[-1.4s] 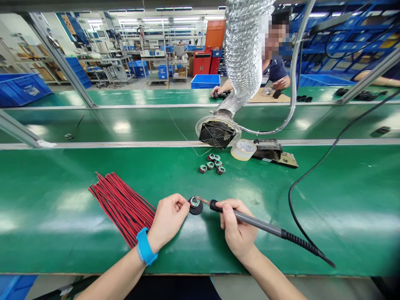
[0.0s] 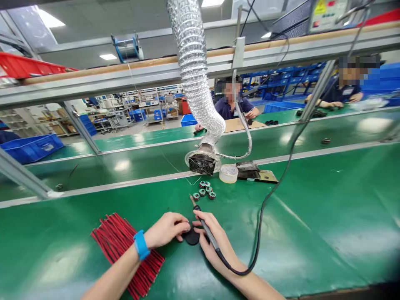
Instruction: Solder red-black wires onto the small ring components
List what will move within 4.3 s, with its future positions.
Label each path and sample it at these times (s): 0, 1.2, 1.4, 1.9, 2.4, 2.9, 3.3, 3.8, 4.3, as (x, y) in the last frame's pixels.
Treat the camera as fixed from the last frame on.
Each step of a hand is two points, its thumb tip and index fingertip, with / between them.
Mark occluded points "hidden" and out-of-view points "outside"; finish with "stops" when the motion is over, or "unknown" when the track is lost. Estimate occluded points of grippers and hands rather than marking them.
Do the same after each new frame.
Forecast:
soldering iron: (207, 230) (218, 223) (220, 226) (220, 227) (220, 231) (215, 231) (211, 237) (206, 238) (195, 248)
small ring component: (189, 225) (151, 171) stops
small ring component: (196, 197) (196, 195) (192, 198) (182, 208) (190, 231) (189, 232) (189, 232) (189, 231) hidden
red-black wire: hidden hidden hidden hidden hidden (153, 257) (172, 236) (176, 235) (149, 220)
left hand: (190, 225)/(189, 231) (197, 199)/(198, 193) (196, 202)/(192, 200) (187, 211)/(183, 208) (197, 237)/(191, 234) (163, 254)/(157, 263) (171, 233)/(172, 240) (187, 231)/(188, 238) (186, 226)/(183, 237)
right hand: (202, 232)/(193, 214) (212, 218)/(207, 205) (214, 218)/(209, 205) (212, 219)/(208, 206) (211, 220)/(206, 208) (206, 224)/(200, 212) (201, 227)/(195, 215) (194, 231)/(191, 218) (190, 234)/(182, 226)

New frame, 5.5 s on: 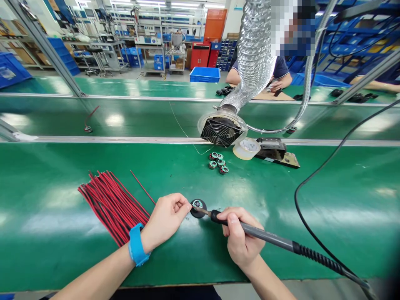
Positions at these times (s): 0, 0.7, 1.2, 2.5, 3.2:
soldering iron: (253, 231) (226, 224) (214, 219) (253, 234) (258, 238)
right hand: (229, 214)/(218, 219) (209, 207)/(203, 200) (200, 209)/(193, 198) (227, 215)/(218, 216) (241, 224)/(234, 212)

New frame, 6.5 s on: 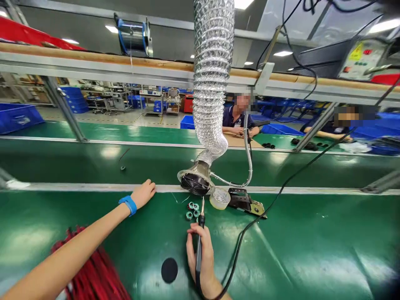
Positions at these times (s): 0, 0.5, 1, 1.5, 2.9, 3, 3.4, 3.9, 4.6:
soldering iron: (199, 246) (197, 254) (180, 238) (183, 245) (185, 277) (186, 277) (189, 276) (183, 280) (211, 288)
small ring component: hidden (174, 232) (173, 231) (174, 233) (171, 265) stops
red-black wire: hidden hidden (122, 289) (118, 249) (121, 266) (120, 267) (124, 269) stops
left hand: (156, 188)/(155, 189) (166, 218)/(163, 211) (130, 286)/(124, 295) (145, 254)/(143, 263) (164, 258)/(161, 263) (166, 260)/(161, 267) (169, 265)/(165, 273) (166, 256)/(161, 265) (166, 261)/(163, 269)
right hand: (194, 234)/(191, 228) (189, 245)/(187, 236) (173, 234)/(172, 224) (176, 240)/(172, 226) (170, 271)/(171, 260) (170, 273)/(172, 259) (174, 265)/(176, 261) (177, 264)/(174, 252) (197, 273)/(188, 270)

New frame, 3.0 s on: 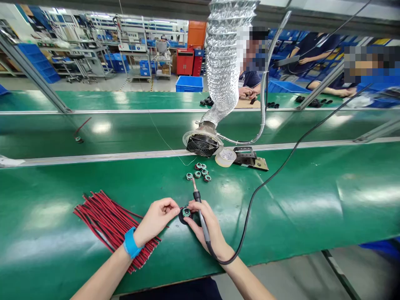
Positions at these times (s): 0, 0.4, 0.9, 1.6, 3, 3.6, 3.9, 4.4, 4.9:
soldering iron: (202, 218) (206, 217) (202, 220) (226, 222) (207, 222) (201, 219) (201, 219) (201, 219) (224, 234)
right hand: (187, 217)/(188, 208) (191, 212)/(193, 208) (194, 211)/(191, 202) (213, 214)/(204, 213) (196, 215)/(193, 205) (188, 215)/(186, 202) (188, 215)/(186, 202) (188, 216)/(187, 201) (210, 222)/(201, 223)

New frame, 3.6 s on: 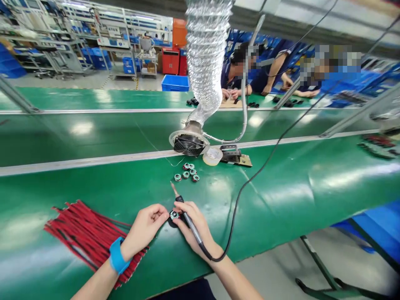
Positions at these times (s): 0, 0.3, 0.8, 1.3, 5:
soldering iron: (189, 222) (189, 221) (189, 222) (212, 235) (191, 225)
small ring component: (174, 215) (174, 216) (173, 217) (173, 217) (156, 217)
right hand: (176, 219)/(173, 205) (176, 219)/(174, 206) (176, 220)/(175, 205) (198, 224)/(189, 226) (180, 220)/(178, 206)

